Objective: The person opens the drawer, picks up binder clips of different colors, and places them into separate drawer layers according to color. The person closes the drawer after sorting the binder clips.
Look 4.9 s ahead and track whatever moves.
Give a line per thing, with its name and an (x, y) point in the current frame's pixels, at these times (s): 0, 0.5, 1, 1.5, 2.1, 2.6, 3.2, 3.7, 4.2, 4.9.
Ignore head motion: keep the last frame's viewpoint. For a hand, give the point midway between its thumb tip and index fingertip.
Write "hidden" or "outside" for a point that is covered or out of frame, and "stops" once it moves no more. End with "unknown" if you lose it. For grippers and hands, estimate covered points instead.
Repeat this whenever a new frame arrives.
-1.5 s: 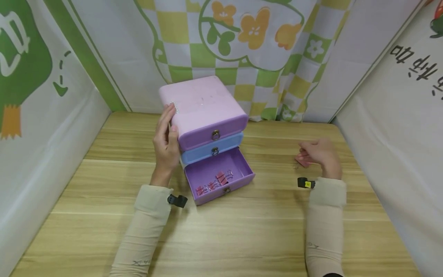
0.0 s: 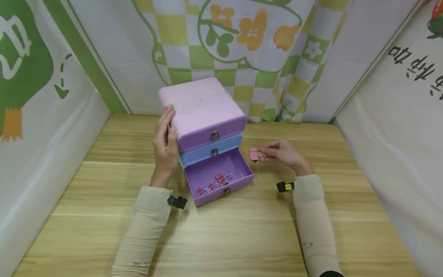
pink binder clip: (255, 155) (236, 165) (228, 176) (224, 175) (224, 175) (224, 175) (224, 175) (224, 175) (224, 175) hidden
purple plastic drawer: (219, 178) (219, 178) (219, 178) (219, 178) (219, 178) (219, 178) (218, 178) (219, 179) (216, 174) (213, 167)
right hand: (253, 151) (232, 160) (223, 169) (232, 162) (232, 188) (224, 198) (219, 199) (215, 195) (213, 185) (207, 172)

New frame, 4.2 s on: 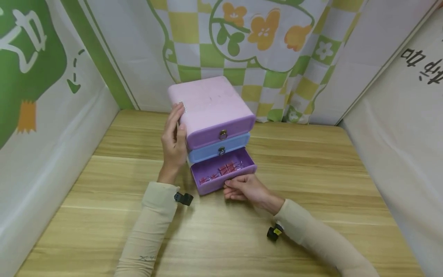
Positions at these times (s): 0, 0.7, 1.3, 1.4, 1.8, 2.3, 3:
purple plastic drawer: (223, 172) (220, 166) (217, 163) stops
right hand: (219, 184) (214, 170) (211, 165) stops

